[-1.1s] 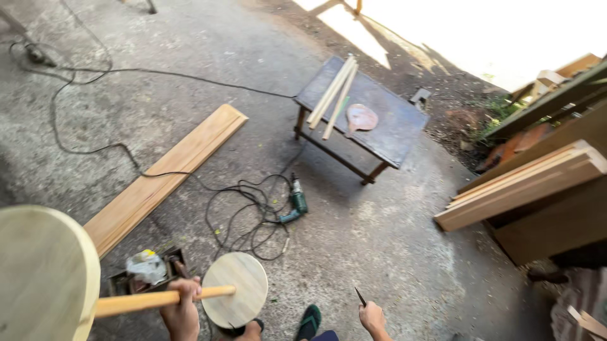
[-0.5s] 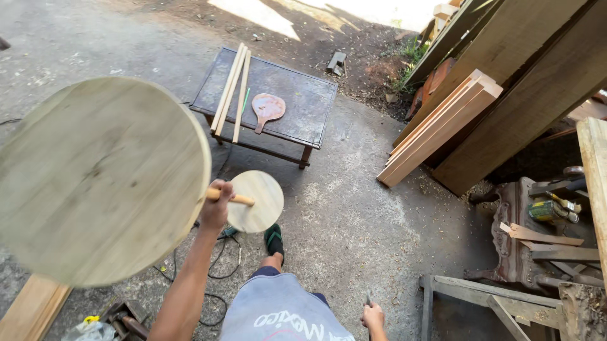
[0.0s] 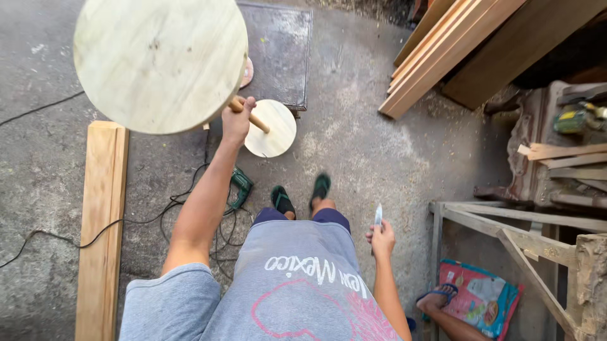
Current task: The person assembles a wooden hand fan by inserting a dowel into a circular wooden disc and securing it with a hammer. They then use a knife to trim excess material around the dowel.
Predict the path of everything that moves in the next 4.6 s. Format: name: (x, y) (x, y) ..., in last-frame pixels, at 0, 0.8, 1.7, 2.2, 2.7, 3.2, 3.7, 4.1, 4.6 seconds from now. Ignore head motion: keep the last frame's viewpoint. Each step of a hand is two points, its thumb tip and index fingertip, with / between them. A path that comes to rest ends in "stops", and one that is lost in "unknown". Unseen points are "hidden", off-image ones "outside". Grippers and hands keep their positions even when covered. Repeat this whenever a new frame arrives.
wooden dowel stand with two round discs: (223, 98) (248, 67) (252, 62) (250, 60) (251, 58) (253, 56) (247, 55) (253, 59) (249, 54)
small knife: (377, 222) (311, 100) (304, 94) (300, 98) (290, 102) (300, 91) (305, 95) (301, 93) (298, 96)
left hand: (252, 104)/(249, 112) (286, 67)/(281, 66) (293, 65)/(292, 59) (293, 64)/(292, 57) (292, 62)/(291, 56) (292, 60)/(291, 54) (286, 60)/(283, 53) (289, 66)/(288, 57) (293, 64)/(290, 56)
right hand: (377, 221)/(379, 215) (317, 105)/(313, 102) (308, 101)/(307, 100) (301, 105)/(300, 102) (294, 108)/(291, 103) (305, 99)/(301, 92) (308, 103)/(305, 96) (306, 95)/(302, 94) (299, 101)/(299, 99)

